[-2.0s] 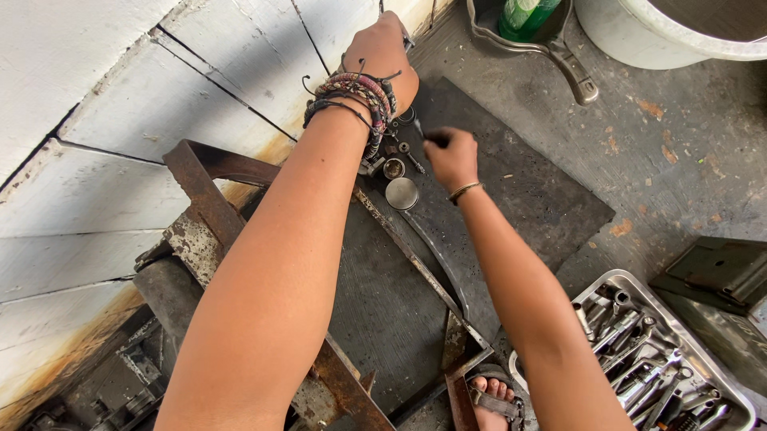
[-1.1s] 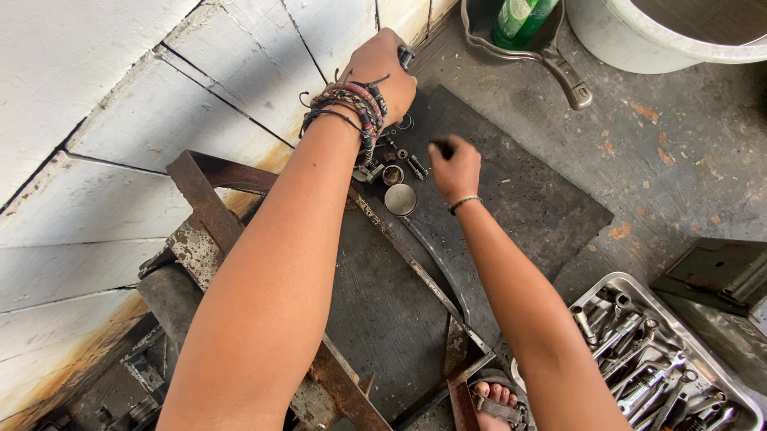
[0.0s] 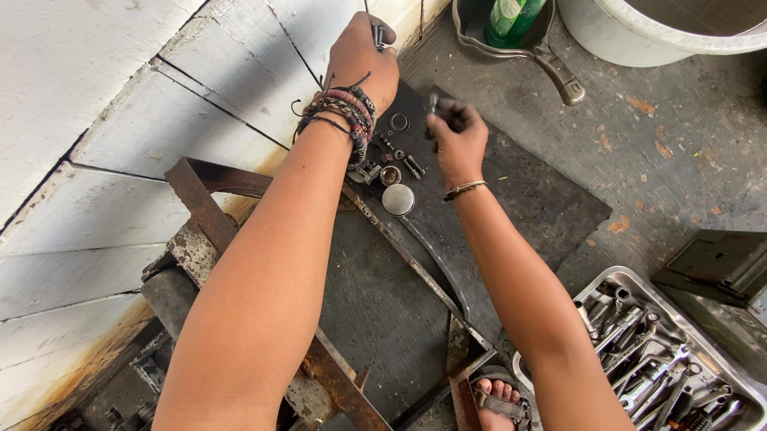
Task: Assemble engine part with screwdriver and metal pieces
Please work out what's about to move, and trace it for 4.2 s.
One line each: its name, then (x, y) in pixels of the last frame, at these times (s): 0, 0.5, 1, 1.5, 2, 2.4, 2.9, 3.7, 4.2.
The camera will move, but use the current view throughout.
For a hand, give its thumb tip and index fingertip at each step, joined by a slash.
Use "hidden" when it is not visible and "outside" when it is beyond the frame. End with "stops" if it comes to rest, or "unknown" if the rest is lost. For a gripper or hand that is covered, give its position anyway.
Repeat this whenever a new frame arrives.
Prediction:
steel bolt: (433, 105) (419, 158) (419, 159) hidden hidden hidden (418, 161) stops
steel bolt: hidden hidden hidden hidden (437, 125) (430, 135) (426, 142) (422, 157) (422, 157)
left hand: (382, 54)/(389, 43) (379, 66)/(384, 57) (374, 70)/(383, 59) (394, 73)/(404, 53) (403, 79)/(409, 71) (396, 103)/(413, 92) (380, 77)/(386, 73) (398, 54)/(392, 59) (433, 88)/(409, 65)
right hand: (429, 119)/(437, 109) (428, 166)/(430, 158) (428, 166)/(428, 163) (423, 100)/(422, 102) (395, 109)/(411, 100) (413, 121)/(410, 119) (434, 153)/(438, 153) (417, 83)/(414, 87) (424, 86)/(415, 112)

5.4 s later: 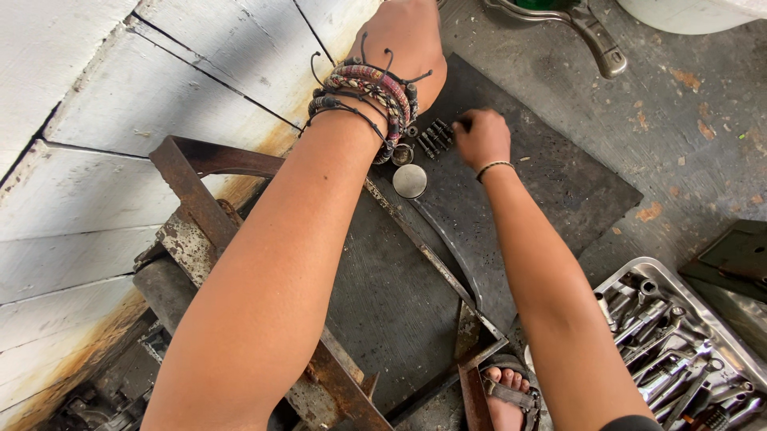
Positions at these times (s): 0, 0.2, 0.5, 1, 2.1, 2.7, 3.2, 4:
steel bolt: hidden hidden hidden (443, 77) (448, 129) (448, 130) (450, 133) (463, 138)
left hand: (420, 43)/(427, 29) (415, 49)/(431, 41) (418, 48)/(439, 40) (440, 36)/(434, 47) (419, 76)/(403, 95) (428, 87)/(407, 96) (423, 106)/(401, 102) (413, 114)/(391, 96)
right hand: (458, 123)/(459, 118) (457, 88)/(449, 88) (445, 74)/(440, 70) (444, 82)/(454, 82) (455, 138)/(457, 132) (455, 141)/(453, 133) (456, 148)/(456, 134) (605, 245)/(595, 237)

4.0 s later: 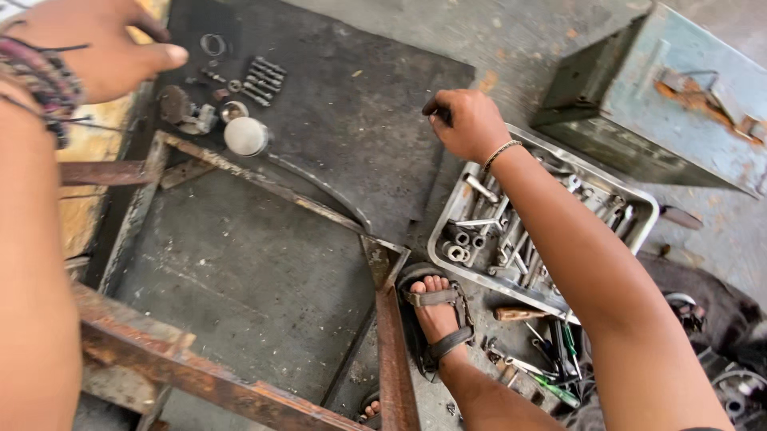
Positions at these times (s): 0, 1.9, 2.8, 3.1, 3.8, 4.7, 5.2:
right hand: (438, 119)/(429, 115) (485, 215)/(483, 204) (646, 379)/(646, 362) outside/(710, 422) (588, 367)/(588, 355) (542, 359)/(543, 348) (564, 373)/(562, 357)

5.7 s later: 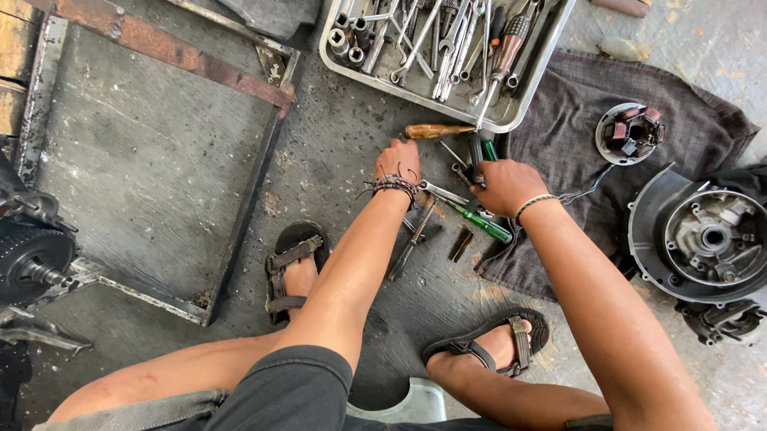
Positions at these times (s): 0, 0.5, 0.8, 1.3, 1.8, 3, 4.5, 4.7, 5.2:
small dark screws: hidden (378, 157) (397, 176) (405, 237) (350, 210) hidden outside outside outside
left hand: (407, 160)/(407, 151) (387, 164)/(383, 164) (403, 182)/(404, 175) (396, 245)/(401, 231) (246, 235)/(243, 222) outside outside outside outside
right hand: (475, 188)/(480, 180) (456, 186)/(464, 180) (399, 179)/(399, 181) (423, 222)/(402, 220) (366, 191)/(341, 191) (257, 96)/(257, 86) outside outside outside

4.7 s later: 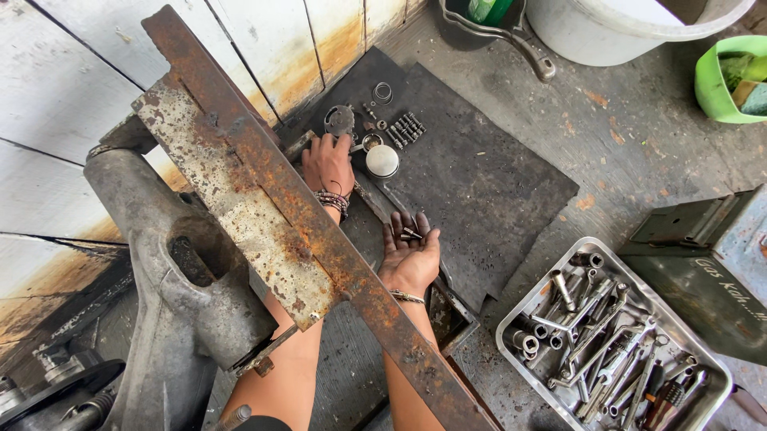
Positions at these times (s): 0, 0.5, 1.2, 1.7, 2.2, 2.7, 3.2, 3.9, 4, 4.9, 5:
metal engine part with round gear: (340, 123) (332, 128) (332, 278) outside outside outside outside outside outside outside outside
small dark screws: (411, 235) (409, 230) (384, 351) outside outside hidden hidden outside outside outside outside
left hand: (351, 152)/(345, 149) (343, 149)/(340, 145) (338, 299)/(327, 292) outside outside outside outside outside outside outside outside
right hand: (437, 232)/(418, 218) (434, 226)/(414, 214) (399, 337)/(384, 321) outside outside outside outside outside outside outside outside

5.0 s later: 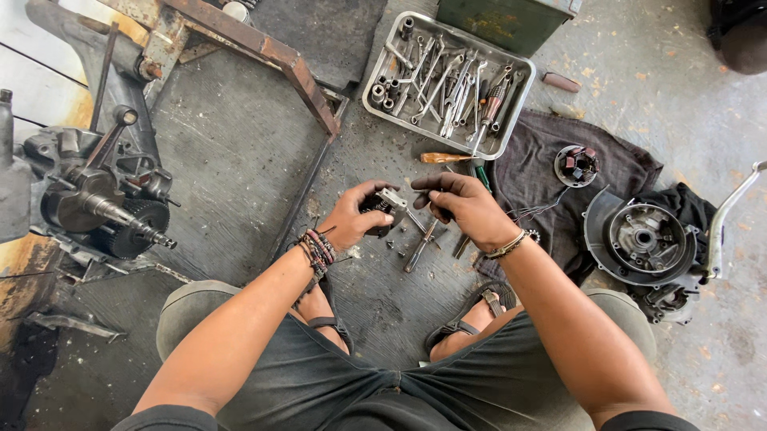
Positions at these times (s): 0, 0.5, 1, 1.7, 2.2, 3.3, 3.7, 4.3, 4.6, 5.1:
left hand: (393, 220)/(396, 190) (393, 216)/(395, 188) (398, 209)/(401, 184) (400, 191)/(395, 177) (398, 191)/(390, 178) (401, 198)/(394, 184) stops
right hand: (430, 200)/(414, 185) (421, 195)/(411, 190) (427, 193)/(419, 187) (427, 196)/(417, 186) (426, 199)/(419, 194) (425, 207)/(418, 199) (425, 203)/(422, 204) (426, 196)/(435, 217) (424, 193)/(443, 223) (424, 192)/(446, 224)

